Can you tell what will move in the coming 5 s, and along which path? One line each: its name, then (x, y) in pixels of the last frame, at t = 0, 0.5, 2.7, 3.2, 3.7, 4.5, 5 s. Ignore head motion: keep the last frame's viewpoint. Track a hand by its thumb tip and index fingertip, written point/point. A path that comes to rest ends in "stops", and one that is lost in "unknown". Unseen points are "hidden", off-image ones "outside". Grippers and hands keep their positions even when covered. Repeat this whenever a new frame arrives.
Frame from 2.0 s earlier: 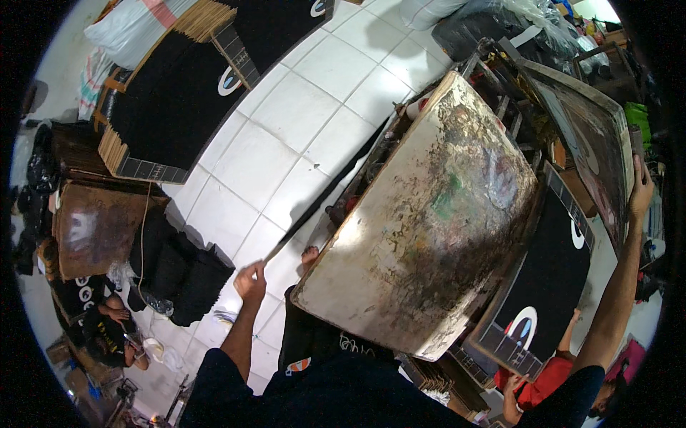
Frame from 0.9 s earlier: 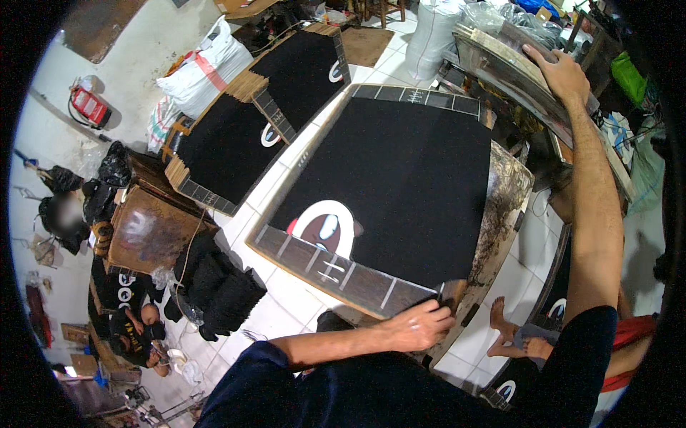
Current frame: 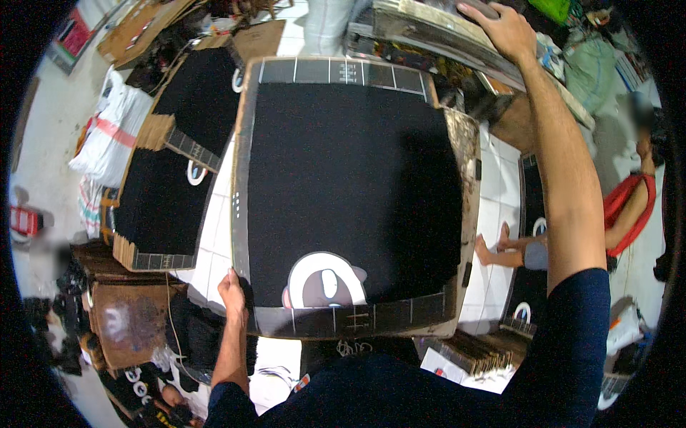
board with black printed shirt: (348, 198) (383, 224) (371, 229) (377, 217) (390, 201) (379, 220) (379, 220)
hinged screen printing frame: (472, 48) (467, 58) hidden (465, 27) (465, 18) (466, 25) (445, 118)
wooden squeegee: (479, 9) hidden hidden hidden hidden hidden (429, 143)
left hand: (230, 266)/(242, 278) (266, 266)/(271, 282) (276, 284)/(257, 275) (283, 282)/(263, 270) (391, 137)/(375, 109) (417, 113)/(403, 91) (337, 139)/(358, 139)

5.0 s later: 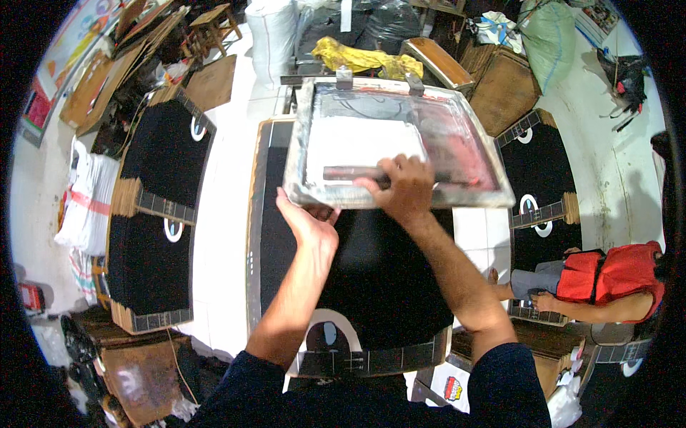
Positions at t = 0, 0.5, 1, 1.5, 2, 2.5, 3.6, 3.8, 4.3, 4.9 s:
hinged screen printing frame: (391, 141) (385, 159) (384, 161) (381, 161) (382, 161) (386, 161) (385, 158) (390, 149) (419, 67) (423, 71)
wooden squeegee: (377, 174) (376, 174) (373, 170) (367, 136) (375, 201) (372, 182) (373, 213) (377, 192) (380, 122) (381, 20)
left hand: (279, 192)/(305, 183) (331, 235)/(292, 204) (329, 236)/(293, 207) (330, 238)/(293, 207) (331, 233)/(290, 201) (326, 230)/(295, 204) (325, 228)/(298, 203) (324, 210)/(286, 182) (246, 206)/(214, 181) (231, 267)/(204, 255)
right hand: (358, 181)/(385, 164) (365, 177)/(369, 168) (369, 172)/(368, 164) (367, 139)/(367, 134) (378, 205)/(373, 196) (378, 187)/(375, 174) (376, 223)/(373, 205) (366, 199)/(383, 178) (379, 36)/(418, 29) (365, 29)/(411, 18)

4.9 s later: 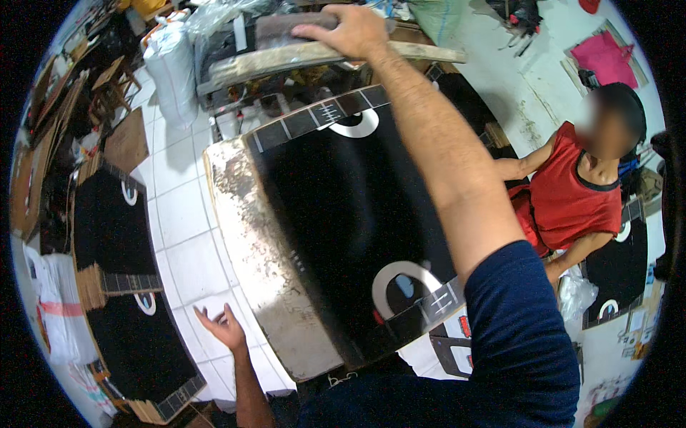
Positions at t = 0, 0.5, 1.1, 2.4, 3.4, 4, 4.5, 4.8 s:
hinged screen printing frame: (332, 62) (354, 104) (326, 145) (328, 149) (292, 160) stops
wooden squeegee: (300, 26) (289, 121) (327, 195) (327, 195) (327, 195) hidden hidden hidden
left hand: (225, 307)/(194, 307) (209, 171)/(221, 161) (233, 254)/(243, 249) (225, 251)/(245, 243) (220, 412)/(218, 414) (171, 346)/(174, 348) (151, 306)/(156, 309) (116, 235)/(118, 235)
right hand: (292, 36)/(324, 18) (287, 126)/(307, 101) (386, 252)/(383, 258) (368, 226)/(377, 210) (354, 250)/(367, 246) (232, 273)/(238, 268) (172, 177)/(178, 176) (156, 174)/(164, 173)

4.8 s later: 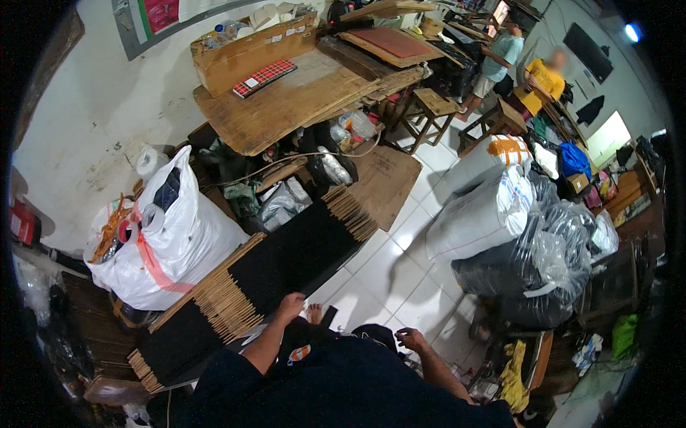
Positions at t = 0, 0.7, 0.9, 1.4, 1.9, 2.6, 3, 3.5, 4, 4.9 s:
stack of boards with black shirts: (305, 257) (305, 257) (313, 286) (314, 289) (335, 281) (370, 297) (373, 298) (400, 268) (429, 251) (411, 294)
left hand: (302, 302)/(303, 297) (338, 371)/(333, 372) (296, 357)/(292, 362) (237, 326)/(223, 332) (232, 334)/(219, 337) (282, 327)/(284, 342) (298, 344)/(297, 347) (388, 357)/(388, 359) (472, 320)/(471, 323) (491, 298)/(489, 297)
right hand: (393, 334)/(395, 333) (381, 247)/(367, 221) (384, 239)/(372, 221) (385, 235)/(372, 229) (411, 219)/(395, 217) (425, 225)/(432, 230) (420, 225)/(426, 228) (397, 180)/(397, 177) (387, 175)/(384, 171) (325, 279)/(316, 275)

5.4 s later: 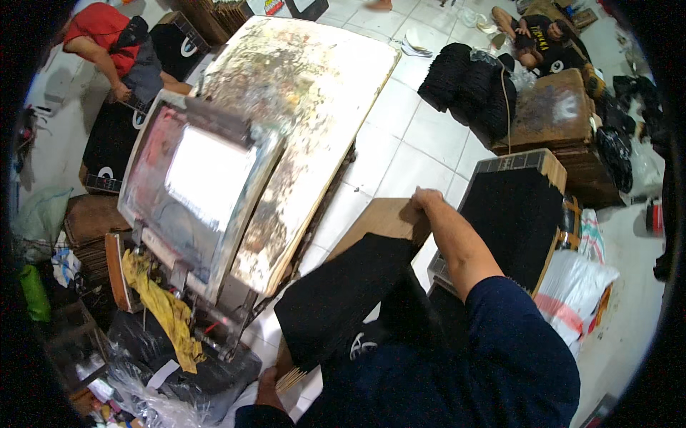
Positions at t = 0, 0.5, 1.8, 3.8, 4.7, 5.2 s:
stack of boards with black shirts: (343, 289) (388, 187) (389, 129) stops
stack of boards with black shirts: (504, 219) (504, 219) (504, 219) (475, 194) (471, 166) (486, 88)
left hand: (277, 361)/(279, 363) (329, 307)/(337, 312) (298, 280)/(302, 283) (491, 130)/(483, 123) (427, 61)/(422, 59) (384, 16)/(377, 20)
right hand: (413, 208)/(418, 197) (422, 109)/(421, 108) (448, 307)/(448, 315) (423, 292)/(413, 286) (481, 298)/(469, 303) (550, 177)/(545, 186)

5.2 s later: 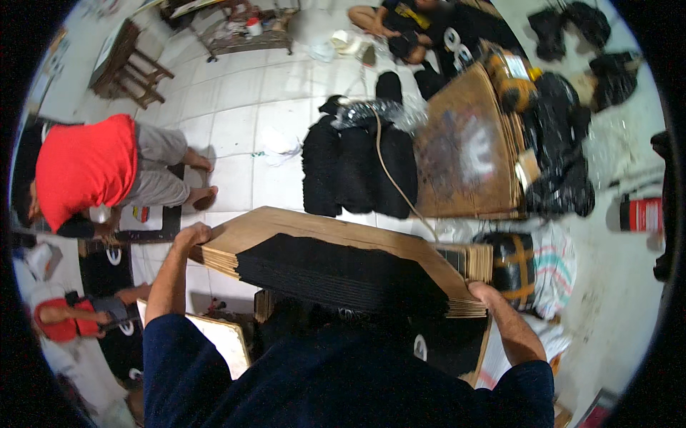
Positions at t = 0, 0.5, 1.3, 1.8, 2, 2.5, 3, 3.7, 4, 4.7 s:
stack of boards with black shirts: (343, 267) (380, 222) (399, 291) (350, 337) (341, 339) (334, 344) (303, 356) (286, 350) stops
left hand: (208, 234)/(208, 236) (261, 299)/(261, 303) (362, 380)/(366, 383) (354, 401)/(353, 402) (347, 399)/(348, 399) (334, 400)/(336, 398) (315, 419)/(322, 413) (369, 325)/(375, 322) (328, 310)/(332, 309) (313, 351)/(331, 356)
right hand: (465, 287)/(464, 290) (494, 121)/(503, 129) (430, 122)/(422, 122) (344, 230)/(349, 223) (338, 245)/(344, 242) (323, 264)/(330, 260) (298, 260)/(302, 256) (272, 243)/(282, 234) (248, 213)/(252, 206) (178, 225)/(183, 221)

